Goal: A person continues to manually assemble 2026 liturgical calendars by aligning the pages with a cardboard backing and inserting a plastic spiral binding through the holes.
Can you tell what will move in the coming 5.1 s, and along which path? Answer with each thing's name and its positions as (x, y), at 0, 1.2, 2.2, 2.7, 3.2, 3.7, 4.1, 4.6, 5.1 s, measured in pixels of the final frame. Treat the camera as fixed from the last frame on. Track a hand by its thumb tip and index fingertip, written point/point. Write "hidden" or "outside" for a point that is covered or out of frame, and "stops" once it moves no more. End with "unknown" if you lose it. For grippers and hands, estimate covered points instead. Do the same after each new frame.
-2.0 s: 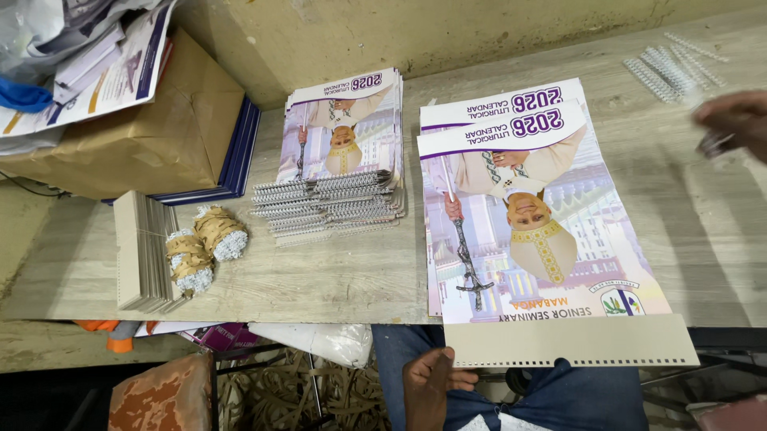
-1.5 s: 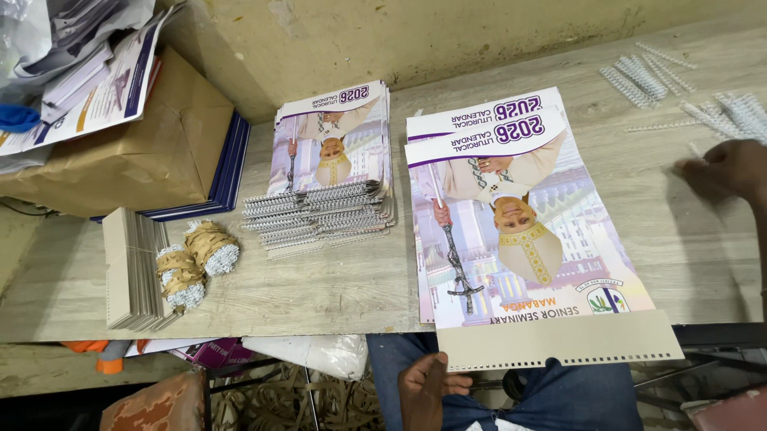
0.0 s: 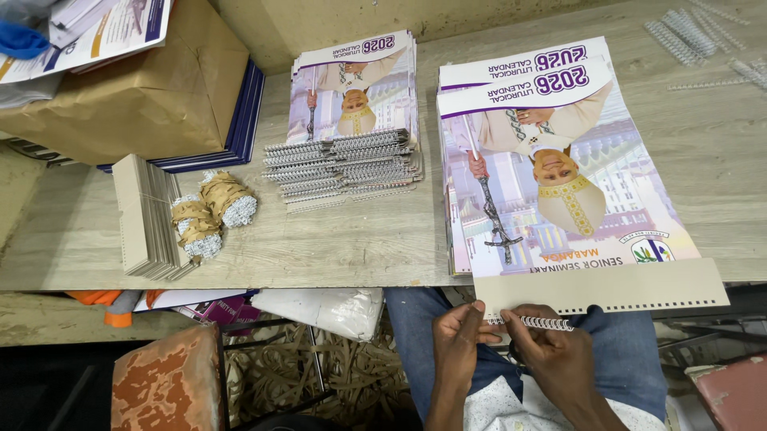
2026 liturgical calendar: (563, 180) (570, 174) (560, 174) (548, 182) (543, 183) (547, 183) (545, 182) (546, 181) (539, 182)
punched cardboard strip: (599, 289) (605, 279) (578, 281) (561, 292) (561, 293) (563, 292) (558, 290) (556, 289) (549, 289)
white spiral binding: (530, 322) (541, 306) (515, 308) (498, 317) (498, 318) (496, 319) (495, 317) (498, 314) (491, 314)
white spiral binding: (707, 84) (707, 84) (707, 84) (707, 84) (690, 187) (669, 316) (659, 313) (640, 310) (635, 312)
left hand: (483, 309)/(498, 312) (498, 316)/(504, 319) (509, 309)/(504, 333) (490, 312)/(494, 330) (486, 314)/(497, 325) (563, 304)/(571, 323) (559, 303)/(565, 322) (578, 314)/(572, 319) (568, 311)/(570, 319)
right hand: (509, 332)/(527, 370) (530, 312)/(529, 340) (712, 145)/(701, 133) (686, 126)/(717, 103) (657, 148)/(675, 156) (606, 327)/(620, 342) (596, 320)/(609, 334) (594, 323)/(580, 327) (618, 308)/(604, 313)

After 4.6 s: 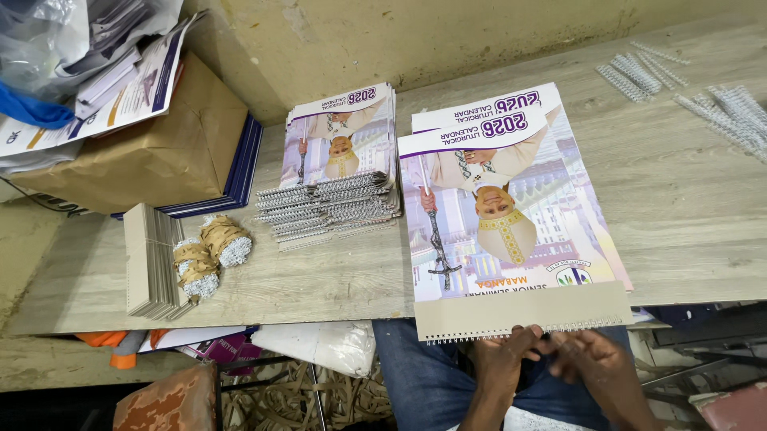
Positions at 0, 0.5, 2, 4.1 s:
2026 liturgical calendar: (503, 211) (499, 211) (512, 216) (330, 137)
2026 liturgical calendar: (484, 108) (484, 108) (484, 108) (506, 188)
punched cardboard strip: (523, 311) (517, 312) (542, 315) hidden
white spiral binding: (470, 339) (465, 339) (486, 350) hidden
white spiral binding: (581, 327) (577, 329) (603, 336) hidden
left hand: (541, 335)/(537, 340) (532, 333)/(535, 340) (472, 345)/(489, 363) (552, 298)/(534, 282)
right hand: (559, 343)/(549, 348) (584, 328)/(574, 334) (585, 333)/(575, 358) (658, 415)/(613, 370)

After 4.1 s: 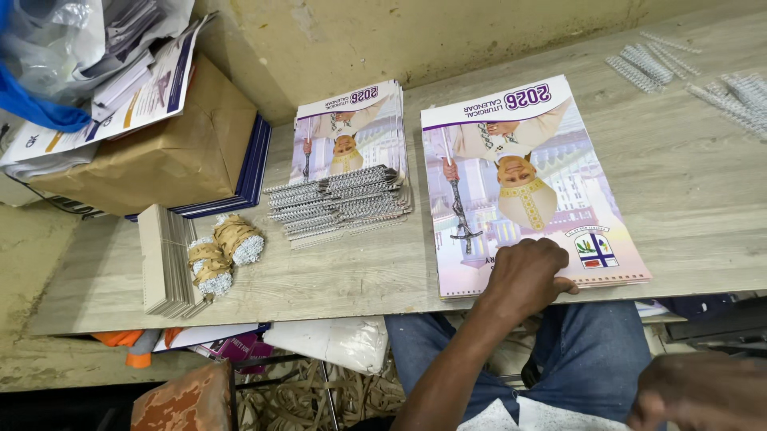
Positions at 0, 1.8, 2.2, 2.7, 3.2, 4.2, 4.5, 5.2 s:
2026 liturgical calendar: (523, 186) (531, 216) (536, 208) (536, 207) (538, 214) (542, 216) (543, 210) (541, 209)
punched cardboard strip: hidden hidden (557, 310) (556, 309) (568, 321) (574, 320) (576, 314) (568, 310)
white spiral binding: hidden hidden hidden hidden hidden (549, 322) (515, 345) (508, 342)
left hand: (576, 295)/(557, 279) (475, 335)/(479, 342) (455, 331)/(472, 341) (465, 335)/(476, 342) (466, 343)/(473, 345) (470, 341)/(480, 352) (471, 339)/(475, 344) (481, 345)/(485, 346)

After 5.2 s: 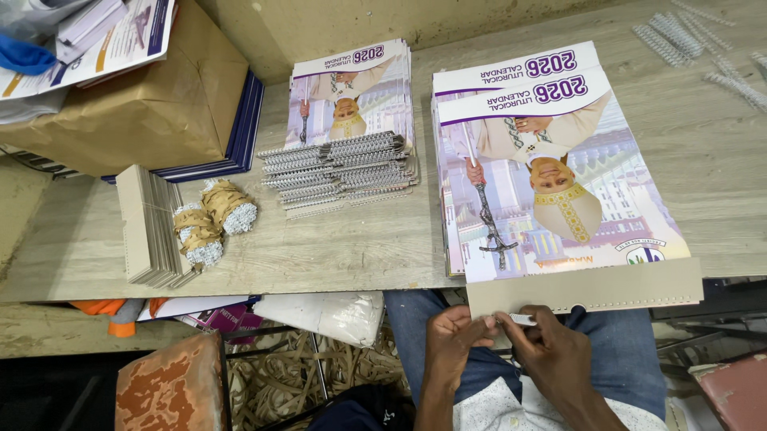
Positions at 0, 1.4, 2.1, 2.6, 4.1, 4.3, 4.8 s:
punched cardboard strip: (584, 287) (592, 290) (579, 297) (575, 294) (569, 294) (574, 293) (564, 291)
white spiral binding: (518, 318) (532, 319) (519, 323) (516, 321) (511, 322) (514, 323) (501, 319)
white spiral binding: hidden hidden (756, 58) hidden (629, 314) (627, 314) (630, 307)
white spiral binding: hidden hidden outside (694, 85) stops
tangled pair of white spiral bindings: hidden hidden outside (667, 70) stops
left hand: (491, 321)/(493, 322) (508, 314)/(509, 326) (494, 314)/(496, 322) (491, 315)/(479, 330) (577, 307)/(595, 325) (600, 323)/(600, 331) (591, 315)/(594, 322)
right hand: (503, 331)/(530, 336) (705, 152)/(687, 173) (746, 79)/(734, 82) (718, 116)/(708, 115) (643, 352)/(601, 320) (632, 346)/(615, 323) (622, 308)/(611, 326)

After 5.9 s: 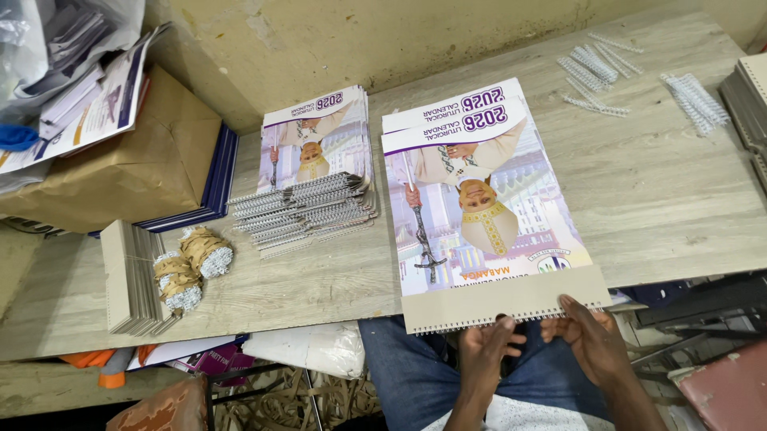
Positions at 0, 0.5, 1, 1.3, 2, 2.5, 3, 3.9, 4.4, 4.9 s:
2026 liturgical calendar: (487, 206) (381, 183) (273, 146) (283, 145) (294, 139) stops
2026 liturgical calendar: (452, 105) (452, 105) (452, 105) (452, 105) (481, 179) (478, 180) (485, 187) (491, 217) (490, 209) (495, 205)
punched cardboard strip: (505, 299) (407, 289) (269, 184) (289, 185) hidden hidden hidden hidden hidden hidden
punched cardboard strip: hidden hidden hidden hidden hidden hidden hidden hidden (523, 283) (510, 297)
white spiral binding: (455, 328) (348, 315) (233, 203) (259, 193) hidden hidden hidden hidden hidden hidden
white spiral binding: (558, 312) (459, 309) (307, 188) (320, 174) hidden hidden hidden hidden hidden hidden
left hand: (508, 326)/(514, 335) (340, 316)/(334, 318) (237, 192)/(240, 198) (247, 195)/(256, 212) (524, 283)/(507, 266) (499, 262)/(497, 267) (470, 320)/(497, 353) (200, 247)/(222, 235) (300, 213)/(324, 191) (206, 204)/(231, 198)
right hand: (567, 308)/(557, 327) (466, 304)/(450, 349) (302, 183)/(307, 193) (311, 185)/(323, 184) (497, 348)/(482, 352) (533, 322)/(517, 314) (536, 257)/(543, 312) (400, 322)/(406, 301) (586, 308)/(565, 256) (581, 316)/(554, 267)

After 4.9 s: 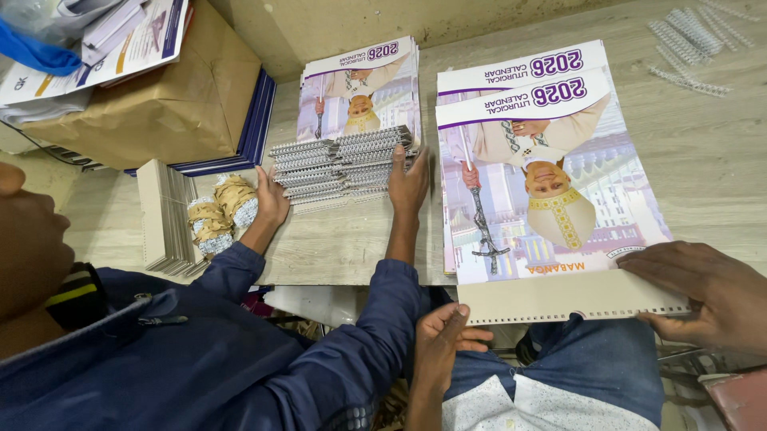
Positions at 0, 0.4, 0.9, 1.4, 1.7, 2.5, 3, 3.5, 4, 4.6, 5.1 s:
2026 liturgical calendar: (552, 192) (545, 196) (541, 202) (550, 202) (558, 201) (554, 201) stops
punched cardboard strip: (572, 297) (568, 303) (565, 312) (571, 315) (577, 316) (570, 306) (574, 306) stops
white spiral binding: (698, 85) (698, 85) (693, 114) (690, 138) (690, 156) (690, 202) (614, 262) (534, 324) (491, 335) (522, 334) (522, 325)
left hand: (253, 159)/(274, 154) (252, 163)/(265, 156) (310, 180)/(313, 163) (262, 191)/(285, 184) (256, 228)/(277, 214) (230, 261)/(266, 260) (321, 282)/(339, 288) (332, 330)/(323, 325) (472, 324)/(475, 328) (481, 335)/(479, 317) (479, 332)/(479, 333)
right hand: (644, 325)/(623, 270) (657, 208)/(640, 191) (642, 116)/(652, 117) (694, 128)/(697, 125) (451, 240)/(467, 232) (693, 230)/(708, 241) (540, 346)/(518, 331) (499, 350)/(489, 336) (499, 356)/(487, 343) (500, 364)/(501, 371) (522, 330)/(513, 345)

